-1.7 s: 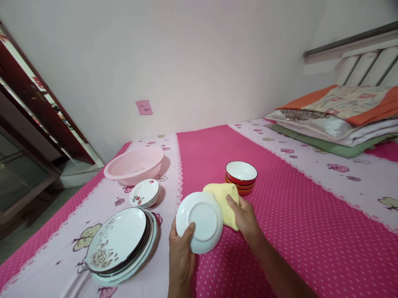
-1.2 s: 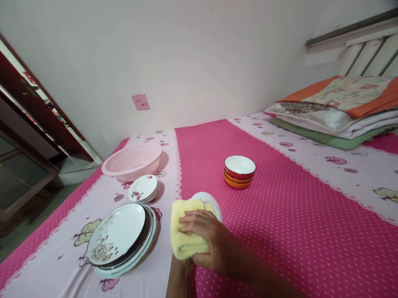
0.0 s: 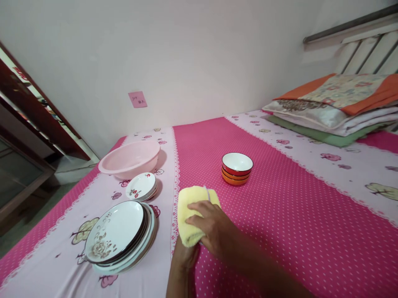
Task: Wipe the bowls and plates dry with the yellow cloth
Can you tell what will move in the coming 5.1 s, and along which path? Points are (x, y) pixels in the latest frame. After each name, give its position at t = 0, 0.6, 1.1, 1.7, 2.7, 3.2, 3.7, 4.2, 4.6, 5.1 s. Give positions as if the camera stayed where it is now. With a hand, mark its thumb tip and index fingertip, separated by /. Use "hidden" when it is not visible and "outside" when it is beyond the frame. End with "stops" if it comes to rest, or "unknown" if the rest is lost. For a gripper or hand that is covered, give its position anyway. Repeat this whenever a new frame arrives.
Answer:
small white floral plate with dark rim: hidden (202, 217) (202, 216) (188, 211) (201, 213) (186, 210) (208, 222) (190, 208) (207, 214) (206, 218)
yellow cloth: (196, 213) (218, 210) (196, 209) (216, 210) (216, 196) (195, 218) (210, 190) (225, 213) (213, 187) (195, 221)
left hand: (203, 224)/(198, 208) (181, 205)/(195, 199) (178, 210)/(194, 202) (167, 215)/(173, 202) (182, 210)/(190, 197) (163, 215)/(179, 201) (196, 214)/(199, 202) (166, 212)/(174, 197) (182, 208)/(198, 198) (174, 213)/(189, 204)
right hand: (205, 233)/(185, 225) (222, 220)/(215, 213) (202, 232)/(183, 214) (218, 214)/(212, 211) (220, 198)/(211, 180) (196, 235)/(183, 232) (211, 207)/(196, 190) (217, 197)/(214, 199) (214, 199)/(206, 183) (204, 237)/(190, 238)

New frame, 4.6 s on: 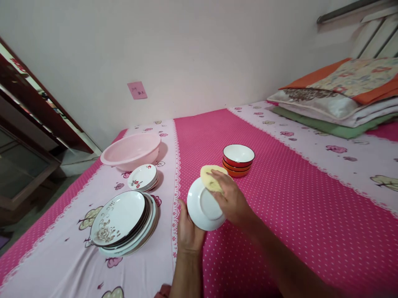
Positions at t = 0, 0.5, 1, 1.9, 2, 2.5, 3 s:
small white floral plate with dark rim: (206, 204) (206, 207) (196, 202) (196, 204) (196, 203) (201, 203) (205, 199)
yellow cloth: (213, 178) (195, 209) (232, 190) (203, 204) (202, 205) (212, 183) (195, 201)
left hand: (182, 198)/(198, 188) (175, 203)/(189, 194) (176, 203)/(178, 196) (177, 198)/(197, 191) (175, 199)/(195, 191) (180, 197)/(192, 187) (181, 205)/(185, 192)
right hand: (214, 189)/(206, 173) (204, 225)/(189, 226) (234, 186)/(231, 189) (200, 221)/(194, 219) (200, 223)/(191, 220) (214, 200)/(201, 190) (194, 218)/(179, 210)

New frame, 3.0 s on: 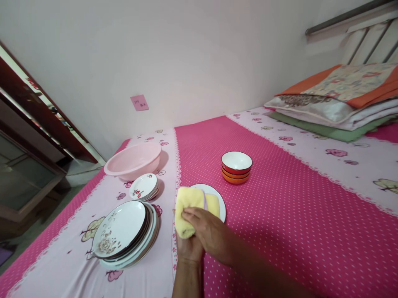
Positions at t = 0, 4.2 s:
small white floral plate with dark rim: (205, 208) (203, 186)
yellow cloth: (195, 209) (222, 222)
left hand: (182, 214)/(185, 201) (192, 205)/(194, 203)
right hand: (194, 227)/(179, 219) (231, 207)/(224, 209)

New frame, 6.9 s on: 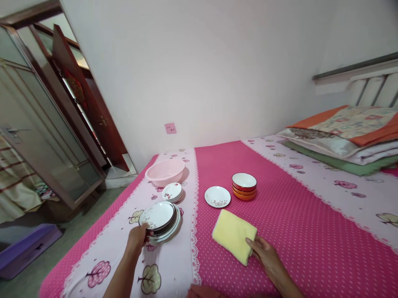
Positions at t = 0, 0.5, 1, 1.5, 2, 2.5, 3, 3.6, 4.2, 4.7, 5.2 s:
yellow cloth: (234, 236) (235, 236) (263, 236) (219, 250) (222, 265) (242, 266) (218, 250) (229, 283) (243, 254) (254, 232) (233, 253)
larger white floral plate with dark rim: (156, 215) (176, 232) (201, 254) (214, 273) (233, 289) (212, 264) (229, 285) (213, 262) (217, 274) (233, 285) outside
left hand: (148, 220)/(150, 227) (167, 245)/(164, 230) (187, 257)/(191, 247) (186, 254)/(208, 245) (195, 260)/(217, 254) (182, 254)/(208, 243) (191, 261)/(207, 246) (187, 254)/(210, 248) (188, 259)/(208, 248) (212, 268)/(220, 259) (219, 277)/(219, 261)
right hand: (247, 238)/(246, 236) (246, 236)/(243, 235) (274, 234)/(269, 228) (237, 282)/(216, 265) outside/(203, 273) (240, 297)/(223, 275) (219, 275)/(200, 255) outside/(210, 296) (243, 274)/(224, 257) (266, 243)/(255, 220) (222, 294)/(217, 238)

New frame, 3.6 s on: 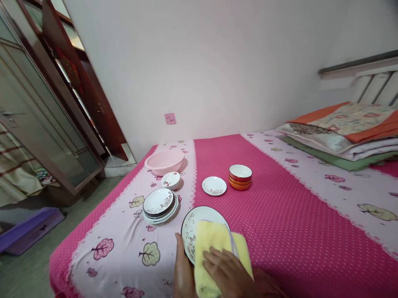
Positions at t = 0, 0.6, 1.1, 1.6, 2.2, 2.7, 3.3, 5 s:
yellow cloth: (220, 255) (234, 233) (245, 213) (225, 230) (234, 245) (232, 258) (232, 252) (239, 253)
larger white floral plate with dark rim: (206, 239) (210, 248) (224, 258) (227, 268) (209, 255) (209, 245) (207, 255) (212, 245)
left hand: (184, 232)/(205, 228) (185, 237)/(203, 228) (206, 243)/(214, 238) (212, 250)/(212, 239) (194, 236)/(201, 232) (196, 238)/(197, 228) (192, 230)/(193, 224) (185, 238)/(203, 236)
right hand: (210, 278)/(203, 265) (232, 248)/(217, 235) (255, 222)/(247, 203) (213, 263)/(211, 218) (219, 232)/(215, 223) (219, 239)/(211, 235) (222, 233)/(215, 232) (232, 256)/(230, 237)

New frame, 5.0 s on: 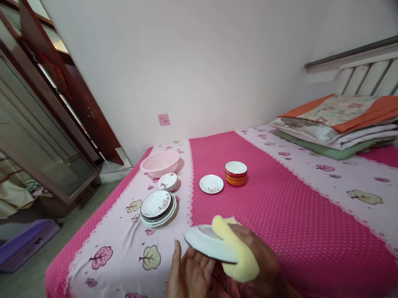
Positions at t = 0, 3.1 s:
yellow cloth: (238, 249) (218, 249)
larger white floral plate with dark rim: (211, 243) (213, 264)
left hand: (184, 239)/(202, 236) (189, 251)/(203, 235)
right hand: (231, 253)/(228, 234) (209, 260)/(201, 230)

